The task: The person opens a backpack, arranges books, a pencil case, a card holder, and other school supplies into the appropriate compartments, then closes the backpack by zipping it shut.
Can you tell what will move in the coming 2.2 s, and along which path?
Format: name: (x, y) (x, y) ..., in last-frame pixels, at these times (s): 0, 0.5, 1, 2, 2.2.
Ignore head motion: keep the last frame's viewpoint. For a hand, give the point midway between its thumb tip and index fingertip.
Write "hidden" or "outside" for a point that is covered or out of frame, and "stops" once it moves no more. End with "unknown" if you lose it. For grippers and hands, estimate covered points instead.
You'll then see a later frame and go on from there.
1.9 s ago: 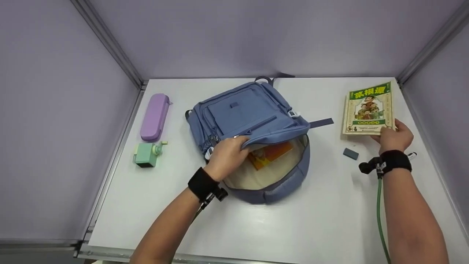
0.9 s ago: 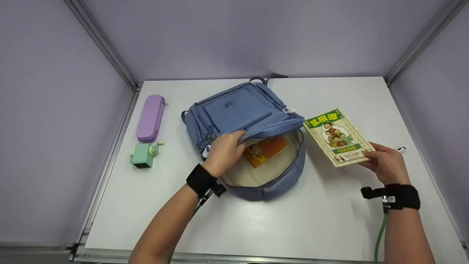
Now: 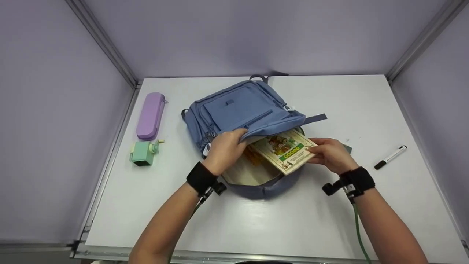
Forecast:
green and cream illustrated book: (283, 148) (271, 145) (268, 148) stops
right hand: (306, 144) (287, 134) (282, 136) (297, 135) (306, 130)

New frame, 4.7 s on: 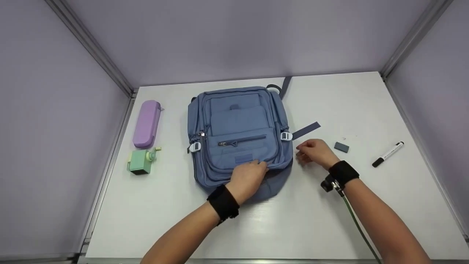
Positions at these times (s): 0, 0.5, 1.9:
right hand: (297, 149) (290, 132) (290, 133)

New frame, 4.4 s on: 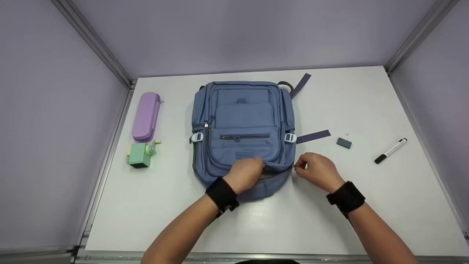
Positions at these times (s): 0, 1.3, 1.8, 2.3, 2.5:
left hand: (262, 167) (262, 173) (263, 171) (258, 171) (245, 176)
right hand: (297, 168) (289, 180) (277, 184) stops

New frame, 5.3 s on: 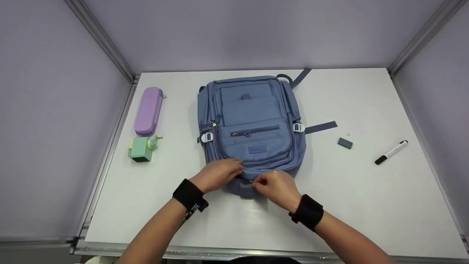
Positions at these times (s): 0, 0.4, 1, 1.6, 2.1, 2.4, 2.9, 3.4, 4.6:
left hand: (243, 169) (243, 170) (241, 185) (239, 181) (240, 183) (240, 183) (235, 183) (220, 181) (215, 179)
right hand: (253, 183) (242, 182) (241, 185) (248, 173) (249, 177) (249, 177) (247, 176) (248, 175) (230, 171)

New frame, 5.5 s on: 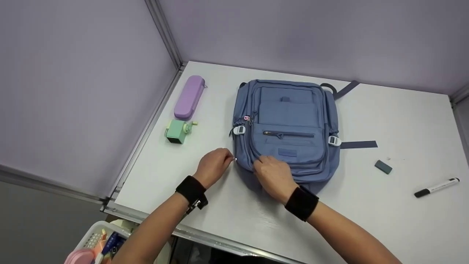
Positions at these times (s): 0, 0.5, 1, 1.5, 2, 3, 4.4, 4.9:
left hand: (234, 158) (233, 157) (233, 155) (232, 143) (232, 132) (233, 128) (246, 118) (245, 119)
right hand: (257, 169) (251, 168) (248, 162) (248, 161) (248, 161) (254, 165) (257, 123) (254, 121)

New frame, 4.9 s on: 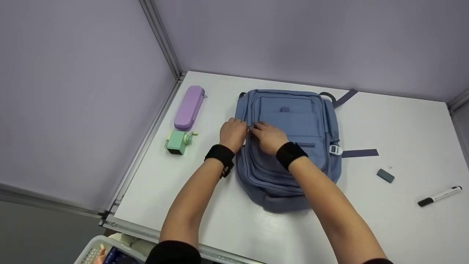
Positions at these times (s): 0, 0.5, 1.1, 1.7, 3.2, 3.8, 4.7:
left hand: (246, 129) (245, 132) (246, 139) (245, 144) (246, 148) (246, 159) (246, 158)
right hand: (255, 131) (255, 132) (256, 133) (255, 133) (263, 160) (264, 158) (272, 171)

